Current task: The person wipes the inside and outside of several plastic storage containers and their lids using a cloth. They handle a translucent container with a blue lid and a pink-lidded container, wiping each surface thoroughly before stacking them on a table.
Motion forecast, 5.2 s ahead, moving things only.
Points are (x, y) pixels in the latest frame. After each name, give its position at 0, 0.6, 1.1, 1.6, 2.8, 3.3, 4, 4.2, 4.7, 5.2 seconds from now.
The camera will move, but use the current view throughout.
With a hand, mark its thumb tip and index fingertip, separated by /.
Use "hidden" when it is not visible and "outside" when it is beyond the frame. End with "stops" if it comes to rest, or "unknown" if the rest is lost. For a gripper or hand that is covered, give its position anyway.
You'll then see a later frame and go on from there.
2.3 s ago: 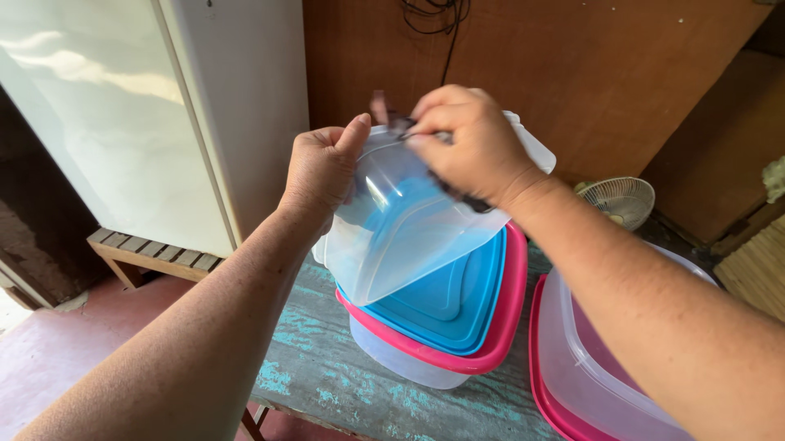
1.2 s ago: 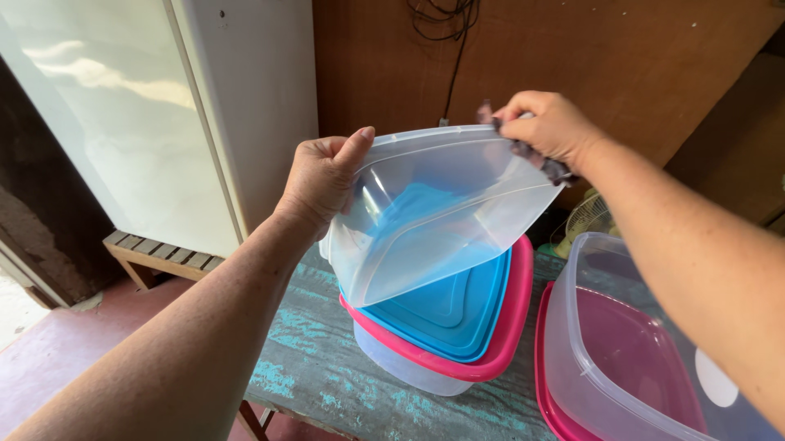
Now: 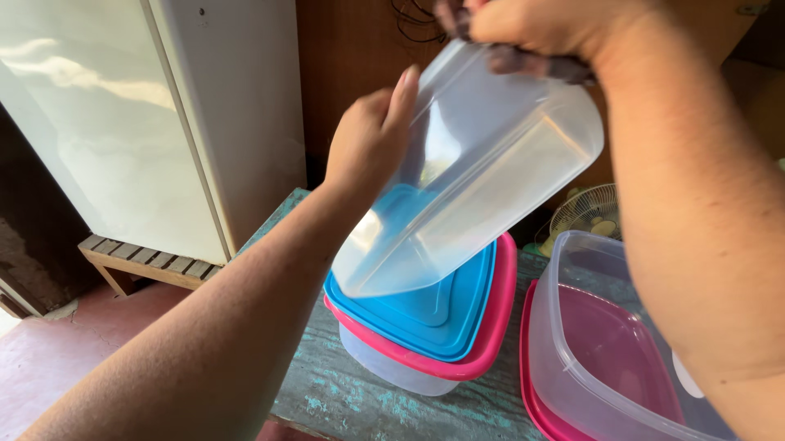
translucent plastic container: (460, 178) (434, 167) (448, 168) (426, 168) (435, 170) (443, 179) (441, 175) (445, 162) (454, 202) (429, 227)
dark patterned cloth: (515, 56) (547, 84) (521, 70) (541, 81) (556, 101) (506, 87) (563, 139) (576, 91) (480, 113) (450, 170)
left hand: (414, 77)/(405, 129) (367, 47)/(385, 108) (400, 43)/(407, 98) (363, 49)/(380, 104) (392, 59)/(394, 117) (406, 63)/(408, 119) (349, 82)/(366, 133) (317, 108)/(360, 125) (374, 131)/(383, 154) (361, 133)/(376, 180)
right hand: (475, 36)/(456, 34) (520, 55)/(518, 55) (482, 32)/(482, 38) (514, 57)/(513, 51) (533, 68)/(529, 67) (461, 52)/(459, 46) (549, 97)/(538, 89) (560, 50)/(551, 43) (445, 93)/(445, 81) (432, 139)/(434, 137)

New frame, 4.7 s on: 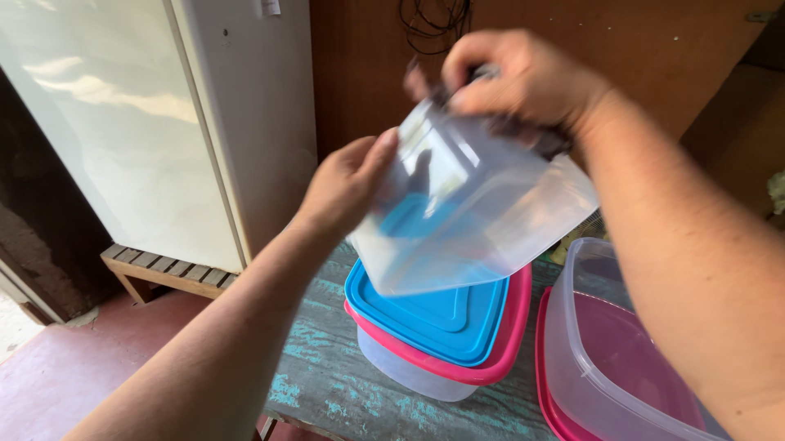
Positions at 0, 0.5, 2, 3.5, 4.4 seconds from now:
translucent plastic container: (466, 206) (441, 231) (446, 223) (438, 231) (444, 225)
dark patterned cloth: (491, 120) (461, 175) (549, 195) (502, 203) (549, 192)
left hand: (389, 138)/(396, 160) (375, 141)/(389, 185) stops
right hand: (457, 101)/(456, 90) (443, 145)/(446, 143) (543, 152)/(534, 162) (476, 145)/(478, 153) (530, 152)/(531, 163)

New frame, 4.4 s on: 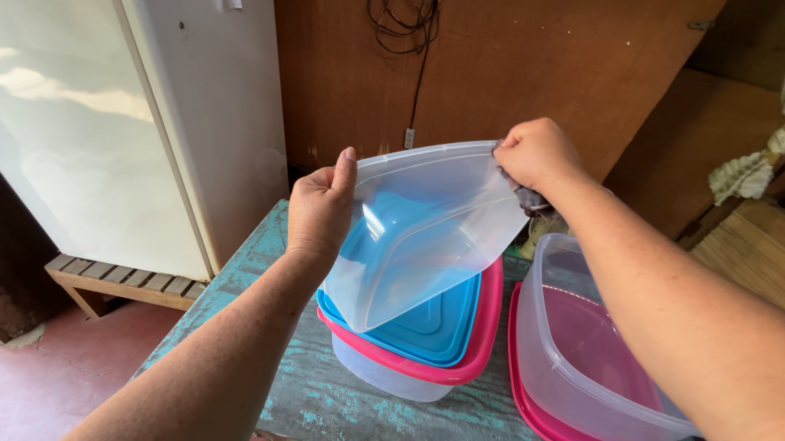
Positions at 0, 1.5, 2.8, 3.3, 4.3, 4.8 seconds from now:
translucent plastic container: (421, 227) (423, 227) (428, 224) (426, 223) (417, 265) (429, 265)
dark patterned cloth: (521, 190) (506, 194) (513, 187) (438, 181) (487, 236) (398, 269)
left hand: (352, 151)/(364, 182) (366, 153)/(364, 192) (373, 151)/(375, 190) (345, 134)/(359, 175) (327, 207)/(315, 229) (337, 217)/(320, 220)
right hand: (502, 152)/(503, 162) (484, 152)/(484, 157) (516, 142)/(516, 152) (439, 149)/(441, 140) (478, 207)/(479, 223) (382, 250)/(367, 230)

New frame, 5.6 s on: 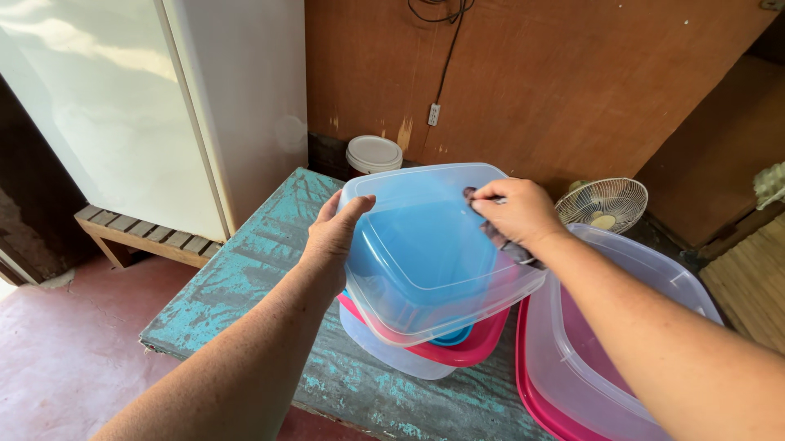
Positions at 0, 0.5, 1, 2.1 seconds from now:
dark patterned cloth: (498, 233) (500, 232) (501, 240) (477, 243)
left hand: (370, 200)/(346, 190) (370, 201)/(346, 192) (369, 202)/(343, 190) (389, 188)/(356, 161)
right hand: (474, 204)/(472, 205) (477, 198)/(474, 201) (480, 207)/(479, 213) (463, 210)/(455, 213)

